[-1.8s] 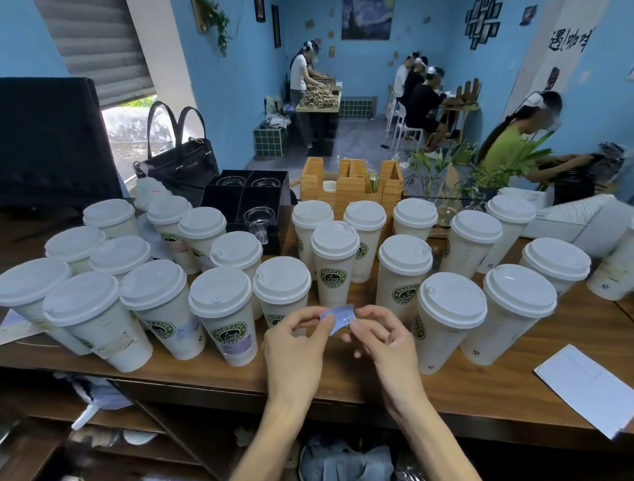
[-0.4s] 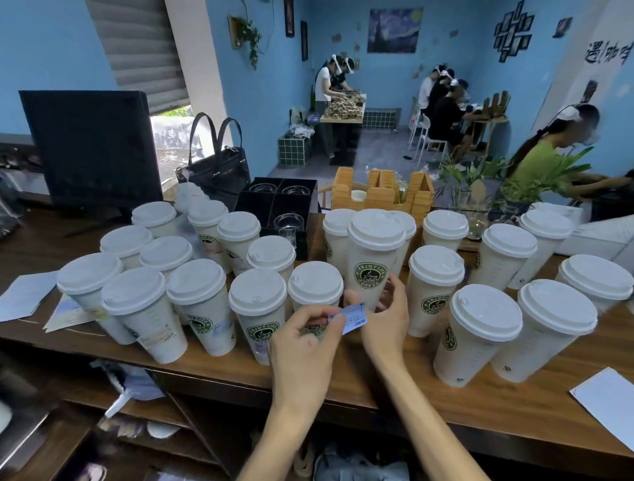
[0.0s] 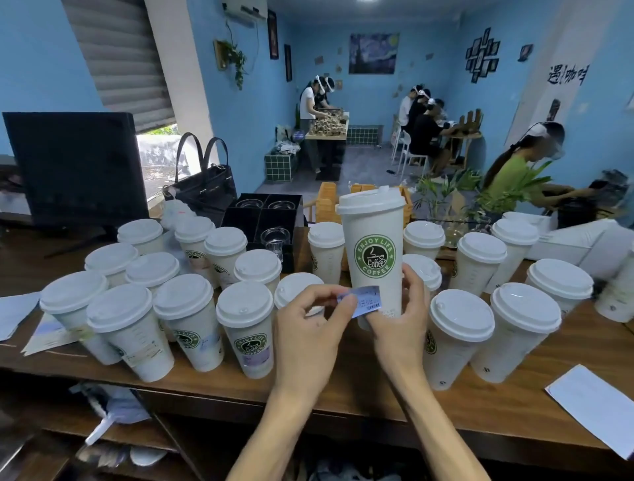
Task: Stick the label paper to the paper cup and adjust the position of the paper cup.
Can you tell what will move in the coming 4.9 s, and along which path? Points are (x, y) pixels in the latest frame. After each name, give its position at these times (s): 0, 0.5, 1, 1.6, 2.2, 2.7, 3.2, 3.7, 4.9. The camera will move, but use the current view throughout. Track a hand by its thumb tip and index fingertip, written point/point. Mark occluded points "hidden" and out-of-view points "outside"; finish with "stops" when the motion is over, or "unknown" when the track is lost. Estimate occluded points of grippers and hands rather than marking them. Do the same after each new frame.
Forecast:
blue label sticker: (363, 300) (385, 297) (386, 301) (387, 300) (384, 303) (384, 307) (343, 275) (295, 282) (296, 291)
white paper cup with green logo: (374, 258) (386, 281) (387, 284) (389, 290) (388, 295) (384, 297) (349, 268) (295, 271) (294, 278)
white plastic cup lid: (371, 199) (383, 215) (360, 227) (351, 310) (351, 310) (344, 313) (339, 315) (336, 317) (353, 250)
left hand: (351, 299)/(349, 296) (390, 293)/(375, 290) (390, 297)/(374, 292) (391, 295)/(359, 255) (376, 295)/(353, 260) (369, 292)/(349, 260) (359, 274)/(314, 231) (309, 283)/(261, 239) (317, 290)/(265, 244)
right hand: (358, 302)/(393, 262) (367, 317)/(402, 283) (366, 315)/(403, 284) (385, 319)/(405, 269) (401, 284)/(404, 277) (416, 293)/(399, 277) (384, 264)/(373, 253) (337, 319)/(349, 296) (338, 241)/(349, 218)

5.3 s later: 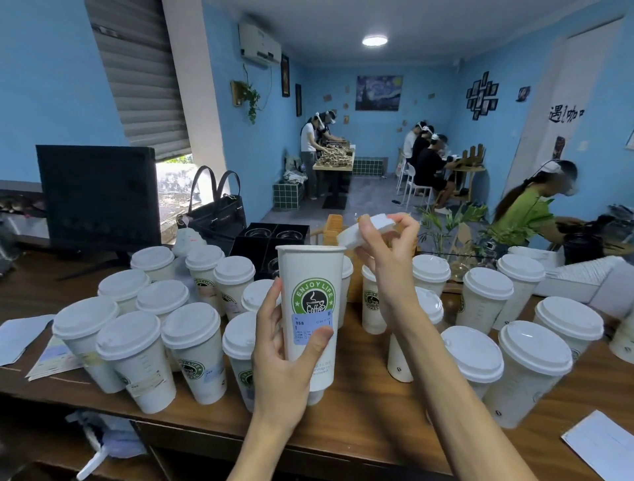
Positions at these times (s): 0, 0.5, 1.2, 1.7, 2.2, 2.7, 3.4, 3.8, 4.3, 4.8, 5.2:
blue label sticker: (312, 326) (319, 331) (332, 341) (330, 346) (295, 298) (272, 231) (290, 283) (294, 304) hidden hidden hidden
white paper cup with green logo: (311, 315) (316, 313) (339, 312) (337, 314) (304, 269) (277, 217) (294, 273) (294, 296) (297, 293) stops
white plastic cup lid: (365, 230) (318, 240) (337, 242) (330, 249) (306, 207) (283, 163) (290, 240) (285, 265) (289, 263) (294, 267) (294, 267)
white paper cup with green logo: (345, 293) (345, 293) (345, 293) (345, 293) (345, 293) (345, 293) (345, 293) (345, 293) (345, 293) (345, 293) (330, 293)
white plastic cup lid: (346, 266) (346, 266) (346, 266) (346, 266) (346, 266) (346, 266) (346, 266) (346, 266) (346, 266) (346, 266) (327, 266)
left hand: (331, 331)/(283, 280) (341, 339)/(296, 282) (374, 355)/(310, 281) (372, 356)/(314, 282) (336, 303)/(279, 248) (285, 268)/(250, 222) (265, 278)/(263, 261) (268, 289)/(269, 273) (270, 296)/(272, 280) (281, 296)/(283, 276) (283, 301)/(284, 278)
right hand: (359, 221)/(382, 219) (321, 241)/(325, 214) (312, 243)/(304, 254) (320, 248)/(308, 257) (281, 238)/(276, 197) (267, 187)/(271, 152) (281, 260)/(280, 232) (275, 282)/(277, 257) (265, 267)/(275, 245) (309, 259)/(324, 251) (321, 286)/(323, 251)

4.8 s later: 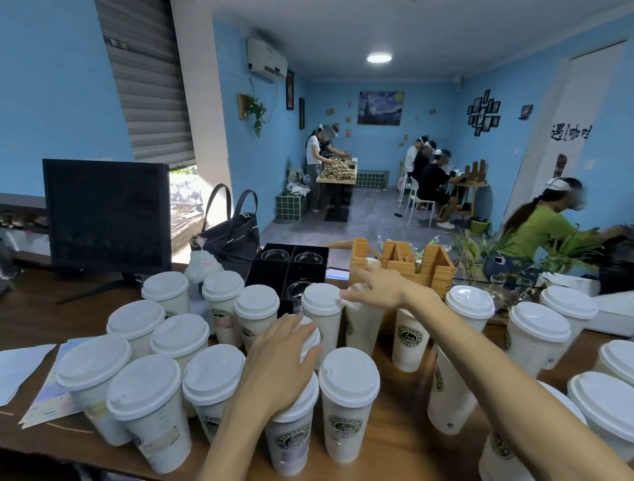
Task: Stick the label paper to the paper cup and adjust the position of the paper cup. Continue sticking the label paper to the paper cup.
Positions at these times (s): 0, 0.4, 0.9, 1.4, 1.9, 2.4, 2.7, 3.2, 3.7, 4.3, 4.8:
white paper cup with green logo: (363, 323) (363, 328) (366, 328) (385, 299) (443, 281) outside outside outside outside outside outside
white plastic cup lid: (361, 293) (360, 297) (363, 292) (385, 259) (458, 226) hidden hidden outside outside outside outside
left hand: (318, 338)/(317, 313) (320, 344)/(317, 315) (319, 344)/(317, 314) (322, 340)/(320, 314) (382, 290)/(374, 262) outside/(554, 191) outside/(616, 307) outside outside outside outside/(633, 406)
right hand: (341, 291)/(353, 280) (354, 321)/(352, 280) (357, 316)/(358, 275) (377, 284)/(369, 231) (418, 255)/(405, 185) outside/(614, 213) outside outside outside outside outside

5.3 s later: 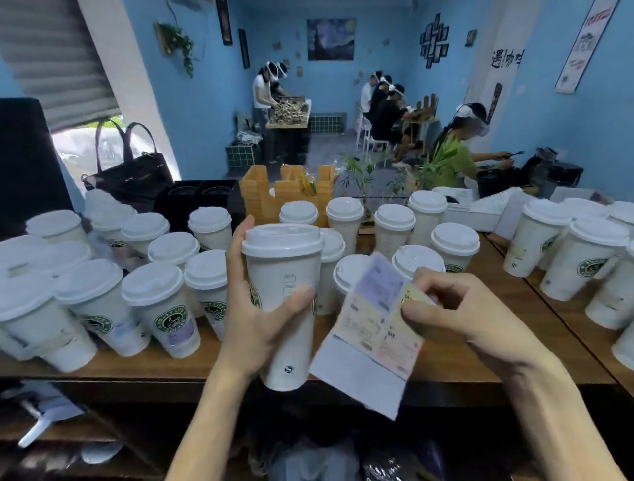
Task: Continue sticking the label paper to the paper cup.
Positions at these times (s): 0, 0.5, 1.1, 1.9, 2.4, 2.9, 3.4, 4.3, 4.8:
white paper cup with green logo: (285, 312) (262, 328) (258, 321) (263, 315) (260, 314) (279, 314) (283, 307) stops
white plastic cup lid: (283, 239) (243, 246) (240, 243) (247, 242) (244, 248) (268, 277) (278, 268) stops
white label backing sheet: (374, 333) (334, 308) (309, 300) (309, 304) (308, 307) (329, 330) (337, 339) (321, 331) (299, 333)
yellow label sticker: (413, 304) (347, 268) (315, 267) (313, 273) (316, 282) (346, 307) (353, 313) (342, 299) (316, 296)
left hand: (310, 292)/(254, 219) (266, 308)/(224, 234) (264, 291)/(260, 259) (276, 285)/(221, 228) (280, 282)/(216, 237) (301, 308)/(248, 266) (299, 307)/(253, 257) (308, 290)/(308, 276) (292, 299)/(287, 295)
right hand: (405, 310)/(410, 314) (328, 276)/(329, 266) (306, 264)/(297, 266) (305, 266)/(297, 266) (308, 277)/(300, 277) (336, 299)/(327, 304) (344, 305)/(336, 306) (333, 290)/(324, 292) (304, 301)/(327, 264)

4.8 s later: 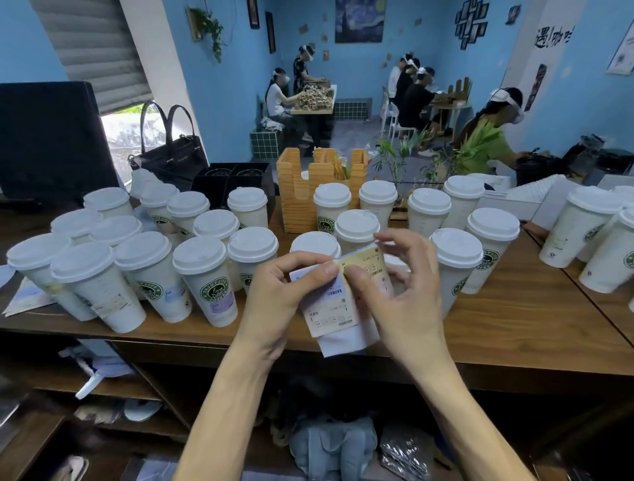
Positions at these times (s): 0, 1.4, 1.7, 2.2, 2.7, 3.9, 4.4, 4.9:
white label backing sheet: (347, 300) (333, 313) (330, 312) (330, 315) (355, 313) (453, 319) (522, 332) (514, 348)
yellow label sticker: (364, 267) hidden hidden hidden (377, 270) (542, 311) (631, 337) (591, 347)
left hand: (340, 269)/(335, 265) (342, 258)/(341, 252) (340, 256)/(334, 249) (341, 259)/(338, 250) (334, 258)/(345, 258) (467, 293)/(457, 260) (538, 304)/(533, 281) (514, 326)/(511, 301)
right hand: (351, 271)/(375, 236) (356, 266)/(348, 270) (357, 260)/(351, 265) (355, 265)/(352, 271) (389, 268)/(384, 278) (556, 305)/(549, 315) outside (605, 347)/(603, 357)

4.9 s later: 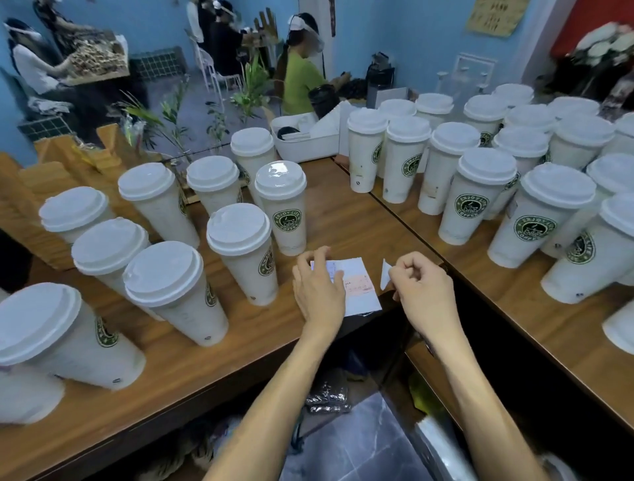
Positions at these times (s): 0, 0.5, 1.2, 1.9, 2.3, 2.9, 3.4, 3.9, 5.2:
white paper cup with green logo: (81, 350) (81, 350) (81, 350) (87, 351) (79, 353) (34, 347) (37, 348) (16, 362) (15, 380)
white plastic cup lid: (35, 320) (35, 320) (35, 320) (30, 320) (8, 309) outside outside outside outside
yellow label sticker: (385, 275) (366, 273) (19, 389) outside outside outside outside outside outside
left hand: (338, 272)/(328, 250) (373, 292)/(354, 269) (7, 404)/outside outside outside outside outside (5, 378)/outside outside
right hand: (395, 270)/(395, 281) (377, 270)/(376, 281) (96, 402)/(102, 403) (43, 414)/(101, 306) (34, 413)/(88, 308) outside/(40, 293) outside/(40, 292) outside/(30, 301) outside/(42, 270)

